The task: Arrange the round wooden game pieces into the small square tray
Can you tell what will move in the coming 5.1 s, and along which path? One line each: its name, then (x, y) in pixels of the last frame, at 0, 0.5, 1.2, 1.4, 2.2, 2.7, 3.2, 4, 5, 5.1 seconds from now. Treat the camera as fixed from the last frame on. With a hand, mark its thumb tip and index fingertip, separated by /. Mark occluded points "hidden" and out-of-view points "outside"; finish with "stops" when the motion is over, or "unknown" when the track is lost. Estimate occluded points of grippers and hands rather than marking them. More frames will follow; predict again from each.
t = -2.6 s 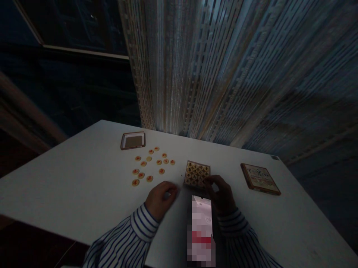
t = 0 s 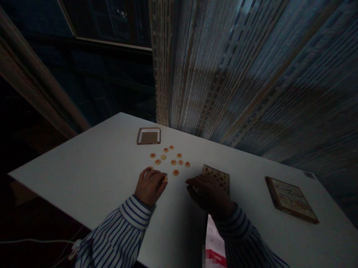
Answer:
round wooden game piece with red character: (165, 179) (165, 181) (169, 184) (175, 189) (193, 189) (200, 176) (205, 180) stops
left hand: (165, 181)/(166, 177) (167, 183)/(166, 178) (170, 187)/(170, 180) (176, 192)/(177, 183) (194, 193)/(195, 184) (201, 180)/(201, 171) (203, 185)/(203, 178) (199, 180)/(200, 176) stops
right hand: (189, 187)/(185, 185) (190, 190)/(185, 186) (202, 191)/(196, 181) (205, 190)/(199, 181) (217, 188)/(209, 177) (219, 186)/(212, 177) (209, 181)/(203, 181) (208, 179)/(203, 179) stops

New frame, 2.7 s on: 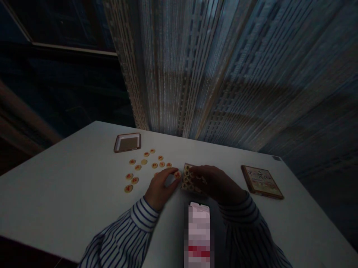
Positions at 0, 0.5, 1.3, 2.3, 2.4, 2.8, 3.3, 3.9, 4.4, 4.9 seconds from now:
left hand: (178, 179)/(178, 170) (180, 184)/(180, 176) (176, 179)/(178, 175) (178, 178)/(179, 175) (178, 179)/(179, 175) (176, 179)/(176, 177) (176, 179)/(176, 179) (179, 183)/(179, 181) stops
right hand: (194, 181)/(188, 174) (186, 178)/(181, 179) (183, 177)/(180, 177) (181, 180)/(180, 177) (181, 179)/(180, 177) (187, 178)/(185, 176) (194, 180)/(192, 177) (194, 182)/(193, 181) (192, 184)/(194, 185) (191, 186)/(194, 187)

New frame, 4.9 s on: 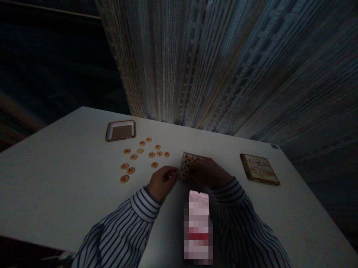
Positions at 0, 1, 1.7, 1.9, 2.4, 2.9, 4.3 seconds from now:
left hand: (177, 173)/(178, 171) (176, 173)/(177, 171) (176, 173)/(177, 171) (176, 173)/(177, 171) (178, 177)/(178, 171) (179, 180)/(182, 172) (175, 183)/(176, 177)
right hand: (190, 175)/(193, 176) (190, 176)/(193, 177) (190, 175)/(191, 177) (190, 176)/(192, 176) (203, 168)/(201, 166) (208, 184)/(207, 172) (213, 183)/(211, 175)

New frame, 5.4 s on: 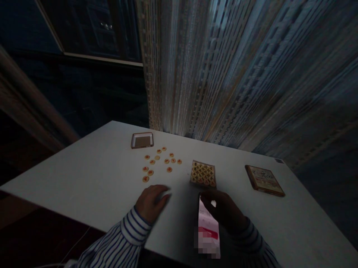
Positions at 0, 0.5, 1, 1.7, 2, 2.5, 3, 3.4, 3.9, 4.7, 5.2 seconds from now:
round wooden game piece with red character: (145, 179) (145, 179) (145, 179) (145, 179) (146, 180) (151, 178) (163, 180) (169, 180) (177, 180) (191, 174) (194, 174)
left hand: (167, 195)/(169, 189) (152, 194)/(153, 186) (143, 189)/(142, 181) (146, 182)/(144, 177) (147, 181)/(145, 178) (151, 180)/(151, 174) (162, 183)/(163, 177) (170, 183)/(170, 177) (178, 183)/(178, 177) (190, 177)/(190, 171) (193, 177)/(194, 171)
right hand: (204, 198)/(199, 199) (190, 196)/(185, 195) (176, 197)/(172, 192) (169, 194)/(165, 190) (170, 194)/(167, 190) (173, 192)/(168, 187) (179, 191)/(175, 185) (186, 187)/(182, 181) (193, 185)/(188, 182) (200, 181)/(196, 177) (204, 179)/(199, 175)

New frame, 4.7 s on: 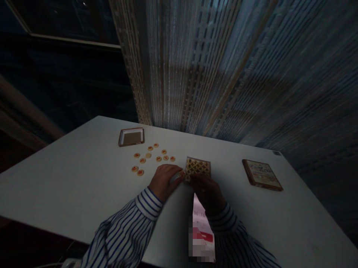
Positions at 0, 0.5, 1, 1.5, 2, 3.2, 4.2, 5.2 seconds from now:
left hand: (182, 177)/(183, 171) (186, 176)/(187, 170) (187, 181)/(189, 175) (187, 180)/(188, 176) (187, 181)/(186, 175) (188, 180)/(188, 178) (182, 181)/(184, 175) (179, 181)/(183, 175)
right hand: (194, 181)/(188, 177) (197, 179)/(193, 174) (193, 183)/(187, 175) (193, 183)/(189, 176) (192, 183)/(190, 178) (190, 186)/(188, 177) (194, 170)/(193, 167) (188, 176)/(189, 176)

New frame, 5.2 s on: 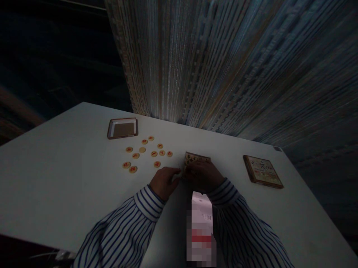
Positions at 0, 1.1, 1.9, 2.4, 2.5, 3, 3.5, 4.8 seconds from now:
left hand: (177, 179)/(181, 172) (177, 178)/(180, 172) (177, 179)/(180, 172) (177, 179)/(180, 172) (177, 179)/(180, 172) (177, 178)/(180, 172) (173, 181)/(175, 176) (138, 156)/(141, 151)
right hand: (186, 173)/(187, 173) (186, 176)/(187, 176) (186, 175)/(187, 176) (186, 176)/(187, 176) (186, 176)/(187, 174) (206, 160)/(201, 159) (199, 164)/(195, 163) (159, 164)/(157, 158)

